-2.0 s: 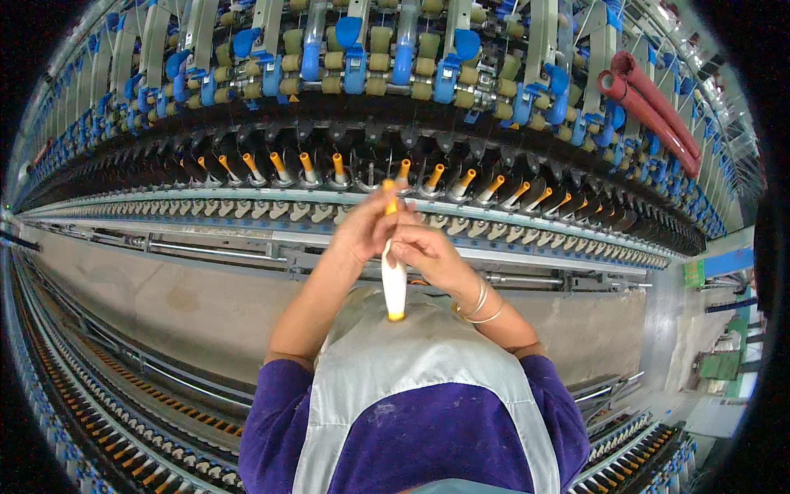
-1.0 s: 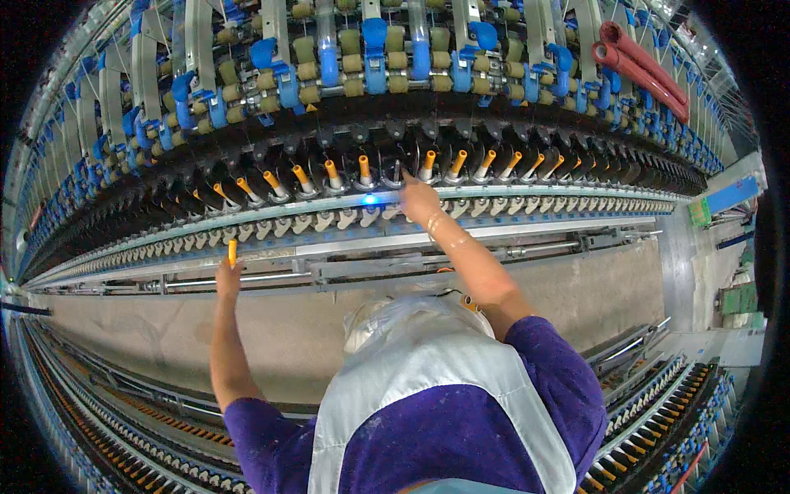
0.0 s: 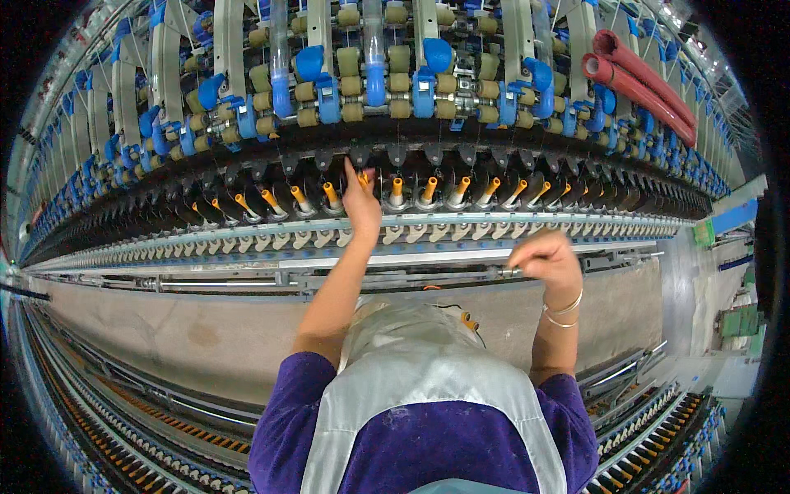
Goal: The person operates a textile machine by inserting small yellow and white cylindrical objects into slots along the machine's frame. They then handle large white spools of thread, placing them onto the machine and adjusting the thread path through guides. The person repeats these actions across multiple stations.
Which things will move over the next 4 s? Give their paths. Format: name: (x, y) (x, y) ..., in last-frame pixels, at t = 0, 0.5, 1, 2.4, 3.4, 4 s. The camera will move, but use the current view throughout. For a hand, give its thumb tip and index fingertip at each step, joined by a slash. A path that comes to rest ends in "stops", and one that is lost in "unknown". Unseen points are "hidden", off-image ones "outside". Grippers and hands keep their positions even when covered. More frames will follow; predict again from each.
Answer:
yellow bobbin with white yarn: (331, 195) (331, 195) (331, 195) (331, 195) (334, 204) (357, 155)
left hand: (368, 184)/(346, 158) (354, 240)/(349, 212) (386, 181)/(394, 182) (334, 237)/(336, 237) (284, 125)/(325, 124) (319, 174)/(364, 171)
right hand: (524, 271)/(512, 265) (376, 39)/(372, 35) (408, 102)/(416, 103) (443, 204)/(445, 204) (341, 238)/(333, 206) (352, 158)/(346, 124)

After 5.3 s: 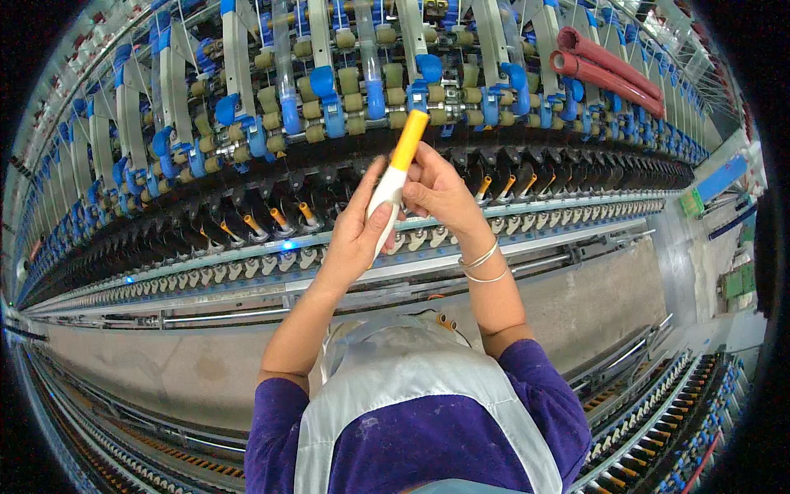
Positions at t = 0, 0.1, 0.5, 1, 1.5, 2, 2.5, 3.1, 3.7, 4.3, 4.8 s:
yellow bobbin with white yarn: (395, 180) (390, 195) (374, 211) (296, 268) (225, 307) (232, 288) (336, 219) (339, 204) (335, 209) stops
left hand: (388, 201)/(381, 165) (378, 205)/(366, 166) (377, 227)/(366, 195) (313, 268)/(310, 254) (205, 291)/(213, 292) (212, 272)/(217, 271) (332, 213)/(336, 202) (344, 213)/(333, 187) (364, 255)/(368, 257) (344, 175)/(354, 177) (230, 28)/(235, 14)
right hand: (400, 181)/(394, 164) (394, 180)/(388, 169) (405, 158)/(415, 158) (373, 267)/(377, 259) (349, 243)/(354, 241) (360, 235)/(359, 231) (426, 210)/(431, 211) (477, 177)/(461, 171) (364, 170)/(365, 166) (321, 89)/(323, 84) (312, 92)/(313, 91)

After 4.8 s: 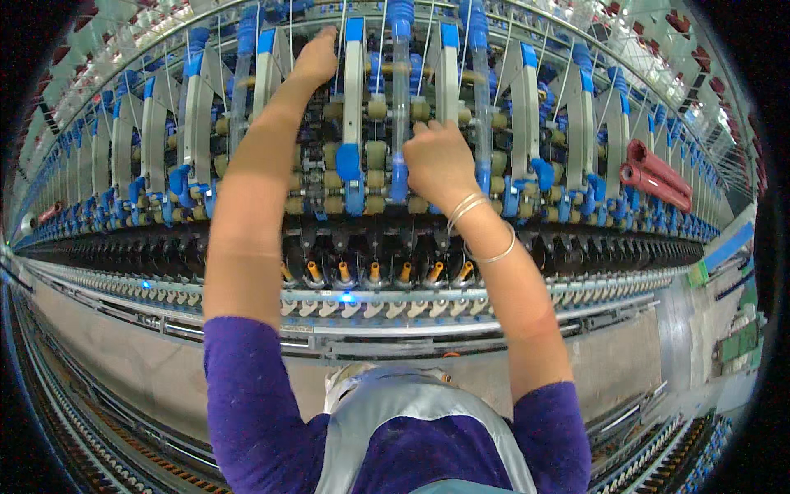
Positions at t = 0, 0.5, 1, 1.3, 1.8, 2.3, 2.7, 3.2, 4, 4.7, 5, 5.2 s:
yellow bobbin with white yarn: hidden hidden hidden hidden hidden hidden (192, 270) (192, 270) (171, 272) (188, 343) stops
left hand: (327, 53)/(333, 38) (306, 107)/(321, 99) (318, 152)/(336, 144) (307, 208)/(321, 181) (225, 422)/(228, 428) (178, 342)/(186, 342) (204, 307)/(206, 306) (167, 308)/(172, 297) (84, 246)/(95, 239) (133, 288)/(139, 287) (128, 287)/(134, 287) (123, 284)/(132, 286)
right hand: (421, 160)/(421, 159) (393, 141)/(416, 150) (397, 148)/(417, 154) (409, 144)/(431, 156) (331, 205)/(334, 200) (80, 193)/(86, 186) (86, 190)/(94, 193) (77, 200)/(85, 194) (104, 298)/(112, 279) (120, 306)/(121, 310) (135, 320)/(138, 320) (131, 320)/(134, 320)

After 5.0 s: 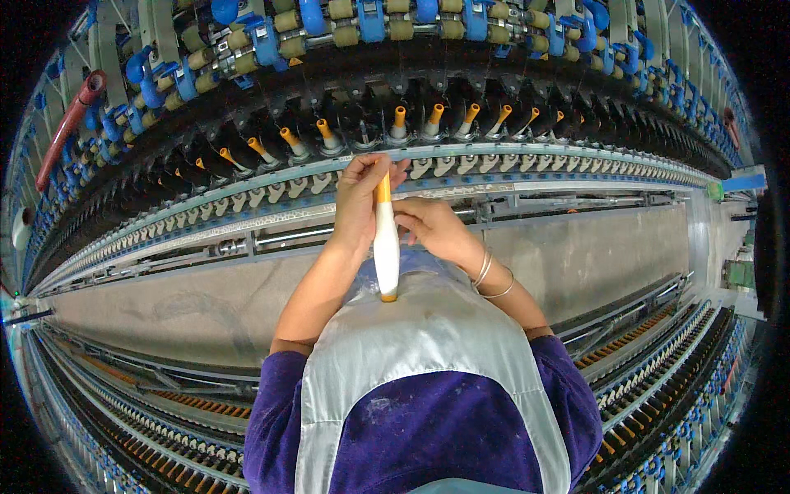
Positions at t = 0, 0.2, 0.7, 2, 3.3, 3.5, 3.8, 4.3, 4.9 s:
yellow bobbin with white yarn: (385, 232) (381, 233) (380, 234) (352, 211) (423, 264) (456, 255) (433, 244) (411, 261) (395, 266)
left hand: (379, 157)/(385, 157) (363, 156)/(386, 155) (353, 166)/(371, 152) (277, 165)/(288, 184) (434, 141)/(465, 151) (489, 232)/(483, 214) (498, 302)/(495, 290) (473, 321)/(467, 302) (439, 322)/(437, 256)
right hand: (401, 215)/(395, 216) (398, 217)/(395, 217) (379, 224)/(390, 224) (366, 248)/(362, 247) (464, 331)/(437, 323) (492, 329)/(472, 317) (509, 305)/(500, 308) (482, 303)/(482, 290) (507, 292)/(514, 269)

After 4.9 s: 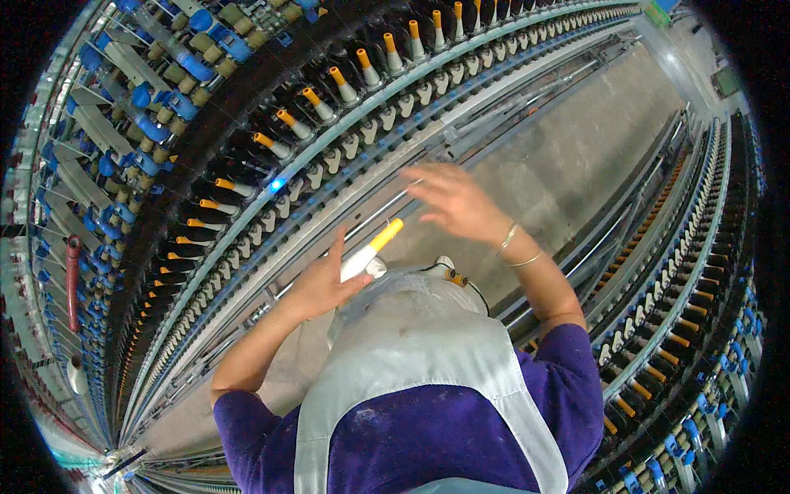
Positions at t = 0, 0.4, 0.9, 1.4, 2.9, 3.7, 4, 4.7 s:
yellow bobbin with white yarn: (365, 254) (372, 240) (344, 267) (334, 244) (328, 239) (346, 192) (305, 232) (216, 307)
left hand: (369, 280)/(341, 225) (375, 263)/(353, 220) (350, 267)/(366, 240) (332, 218)/(360, 214) (344, 238)/(351, 222) (369, 206)/(358, 192) (308, 223)/(308, 211) (202, 301)/(208, 299)
right hand: (432, 219)/(420, 194) (389, 207)/(388, 199) (574, 151)/(569, 149) (407, 246)/(398, 249) (379, 217)/(377, 210) (406, 196)/(402, 196) (326, 205)/(332, 204) (293, 171)/(286, 168)

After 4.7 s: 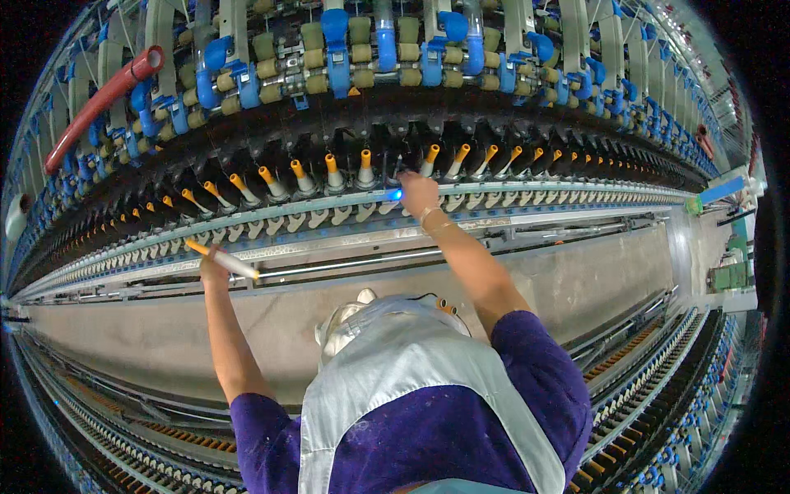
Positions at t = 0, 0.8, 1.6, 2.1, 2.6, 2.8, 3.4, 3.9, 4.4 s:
yellow bobbin with white yarn: (223, 259) (399, 146) (399, 160) hidden hidden hidden hidden hidden hidden
yellow bobbin with white yarn: hidden hidden hidden hidden hidden hidden hidden (572, 168) (611, 161)
left hand: (210, 243)/(216, 245) (402, 141)/(381, 116) (390, 210)/(391, 214) (410, 112)/(411, 112) (476, 195)/(474, 191) (488, 257)/(483, 257) (536, 196)/(534, 197) (578, 196)/(569, 184) (646, 138)/(644, 137)
right hand: (406, 189)/(401, 181) (489, 234)/(490, 237) (438, 158)/(437, 154) (411, 36)/(409, 29) (464, 125)/(470, 109) (519, 288)/(517, 279) (593, 299)/(591, 297) (611, 247)/(608, 247) (639, 191)/(629, 174)

